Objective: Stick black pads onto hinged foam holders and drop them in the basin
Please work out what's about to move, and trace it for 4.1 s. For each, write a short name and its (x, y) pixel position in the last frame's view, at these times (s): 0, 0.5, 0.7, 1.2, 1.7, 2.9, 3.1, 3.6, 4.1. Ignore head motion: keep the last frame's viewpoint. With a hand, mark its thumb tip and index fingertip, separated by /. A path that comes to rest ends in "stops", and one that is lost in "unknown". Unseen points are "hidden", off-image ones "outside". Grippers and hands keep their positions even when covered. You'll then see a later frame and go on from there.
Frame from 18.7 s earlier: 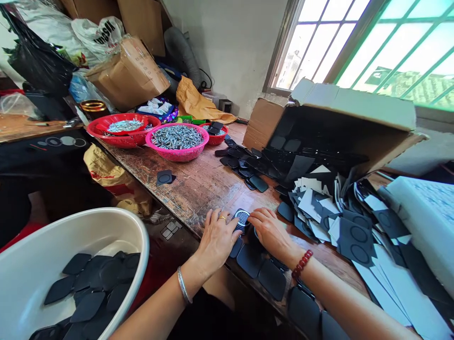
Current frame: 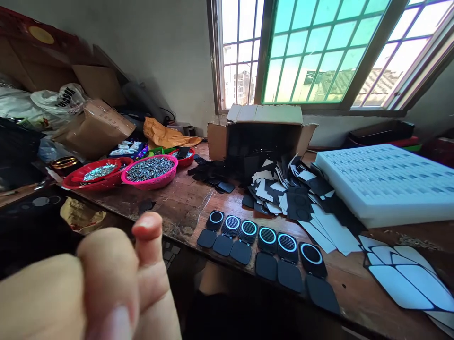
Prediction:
crumpled white tissue: hidden hidden hidden (375, 278) (362, 276) (330, 256) (291, 245) (234, 223) (207, 202)

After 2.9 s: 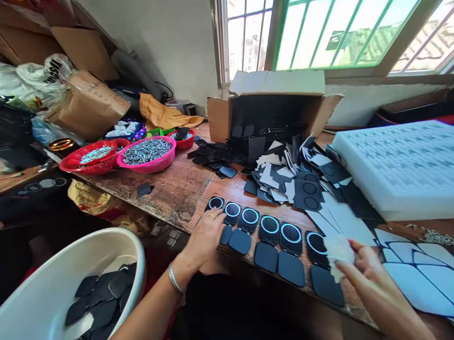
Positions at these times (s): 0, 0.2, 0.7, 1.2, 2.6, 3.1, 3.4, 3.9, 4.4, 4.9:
crumpled white tissue: (339, 253) (296, 240) (235, 214) (204, 189) (443, 240) outside stops
white pad backing sheet: hidden hidden hidden hidden (311, 192) (311, 192) (306, 191) (263, 195) (247, 228) (249, 234)
black adhesive pad with ring imprint: hidden hidden hidden hidden hidden hidden hidden hidden (242, 216) (247, 225)
left hand: (225, 225)/(230, 217) (211, 225)/(216, 216) (214, 217)/(215, 207) (206, 186)/(206, 185) unknown
right hand: (333, 251)/(336, 240) (289, 242)/(288, 230) (232, 212)/(227, 212) (261, 209)/(257, 201) (453, 241)/(436, 232) (293, 206)/(305, 204) (297, 203)/(303, 208) (280, 215)/(272, 213) (266, 230)/(259, 218) (267, 238)/(263, 237)

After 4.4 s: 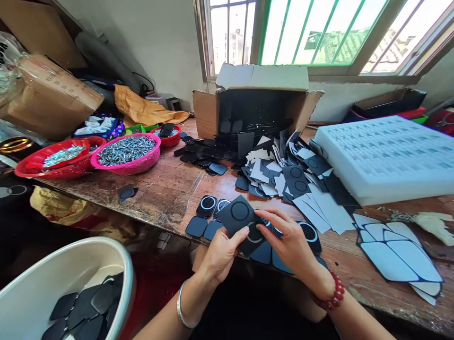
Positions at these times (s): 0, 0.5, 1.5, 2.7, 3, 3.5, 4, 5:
white pad backing sheet: (242, 224) (245, 229) (244, 217) (249, 260) (258, 264) (271, 246) (402, 238) hidden
black adhesive pad with ring imprint: (252, 237) (254, 244) (264, 284) (215, 289) (218, 284) (240, 266) (256, 279) (204, 271)
black adhesive pad with ring imprint: (237, 212) (242, 221) (236, 204) (237, 234) (254, 230) (315, 246) (416, 261) (242, 222)
left hand: (254, 227)/(255, 220) (259, 228)/(258, 225) (250, 214)/(247, 218) (246, 244)/(244, 247) (268, 255)/(260, 235) (286, 240)/(268, 224) (294, 245)/(281, 238) (224, 232)/(218, 211)
right hand: (261, 224)/(254, 213) (263, 232)/(259, 231) (281, 279)/(287, 293) (247, 237)/(244, 243) (258, 238)/(254, 243) (340, 242)/(333, 246) (441, 256)/(433, 263) (252, 220)/(256, 229)

